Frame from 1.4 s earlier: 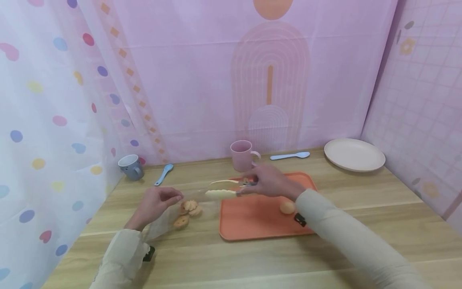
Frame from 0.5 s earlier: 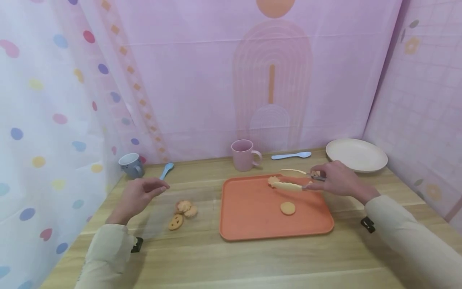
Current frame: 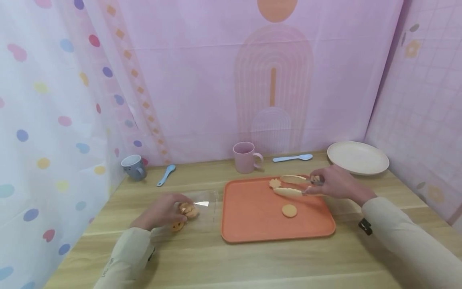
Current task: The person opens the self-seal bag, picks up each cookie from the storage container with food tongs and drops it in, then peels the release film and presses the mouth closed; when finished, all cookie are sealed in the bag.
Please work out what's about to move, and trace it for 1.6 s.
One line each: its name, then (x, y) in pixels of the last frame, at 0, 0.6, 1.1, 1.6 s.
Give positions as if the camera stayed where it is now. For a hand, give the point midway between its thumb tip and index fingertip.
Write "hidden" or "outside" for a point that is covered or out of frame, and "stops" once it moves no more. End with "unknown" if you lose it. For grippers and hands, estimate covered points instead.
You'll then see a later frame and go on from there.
cream-tipped metal food tongs: (310, 186) (307, 186) (306, 185) (291, 188)
flower-shaped cookie: (275, 184) (275, 184) (275, 183) (258, 188)
left hand: (180, 209) (173, 206) (169, 199) (172, 201)
right hand: (297, 188) (293, 188) (292, 187) (274, 189)

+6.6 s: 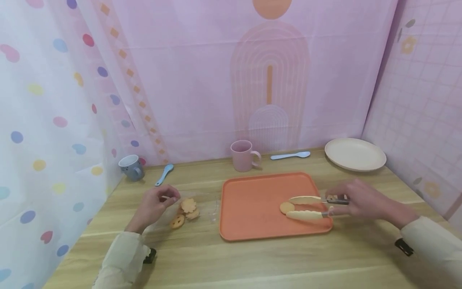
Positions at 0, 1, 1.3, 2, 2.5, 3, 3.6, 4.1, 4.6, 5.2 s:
cream-tipped metal food tongs: (329, 207) (268, 193) (255, 194) (241, 197) (238, 197) (226, 197) (221, 200) (243, 194) (299, 180) (348, 178)
plain round cookie: (287, 208) (232, 197) (219, 200) (208, 204) (206, 206) (192, 204) stops
right hand: (314, 207) (255, 194) (242, 196) (229, 200) (224, 199) (213, 198) (212, 201) (233, 196) (283, 180) (334, 182)

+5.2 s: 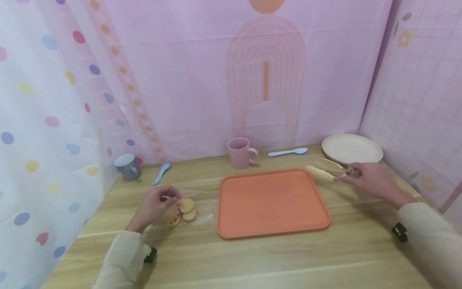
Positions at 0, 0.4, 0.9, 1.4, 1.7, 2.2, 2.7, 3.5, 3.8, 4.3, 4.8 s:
cream-tipped metal food tongs: (345, 175) (351, 179) (352, 186) stops
left hand: (169, 197) (169, 196) (169, 196) (167, 195) (168, 196) (168, 196) (170, 198) (192, 186) stops
right hand: (332, 178) (336, 182) (337, 187) (313, 176) (248, 178) (207, 194) (205, 190) (192, 184) (193, 182) (191, 184) (188, 184)

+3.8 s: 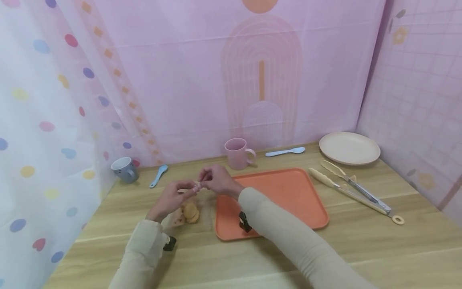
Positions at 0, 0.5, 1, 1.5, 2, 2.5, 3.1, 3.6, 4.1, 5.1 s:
plain round cookie: (190, 210) (189, 211) (190, 211) (190, 212) (189, 215) (188, 218) stops
right hand: (190, 184) (188, 186) (185, 186) (189, 187) (187, 185) (183, 186) (180, 189) (182, 188) stops

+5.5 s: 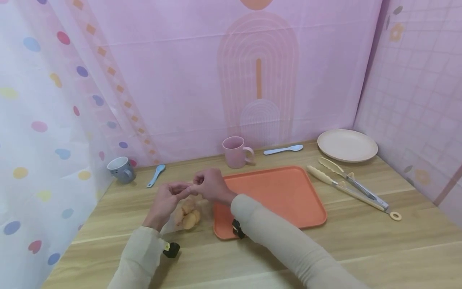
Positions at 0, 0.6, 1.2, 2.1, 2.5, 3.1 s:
clear self-seal bag with cookies: (186, 213) (187, 211) (183, 210) (182, 211) (178, 210) (172, 210)
plain round cookie: (189, 220) (193, 215) (190, 210) (188, 211) (185, 206) (181, 204)
thin release film strip: hidden (197, 181) (206, 188) (226, 201) (250, 199) (322, 205)
left hand: (184, 187) (179, 183) (167, 177) (161, 175) (157, 174) (150, 177)
right hand: (183, 189) (194, 179) (217, 184) (243, 202) (256, 199) (321, 205)

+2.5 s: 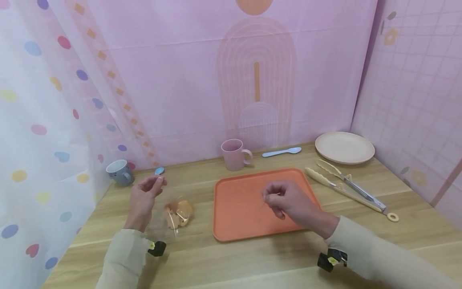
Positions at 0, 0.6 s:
thin release film strip: (249, 201) (320, 206)
right hand: (255, 201) (319, 206)

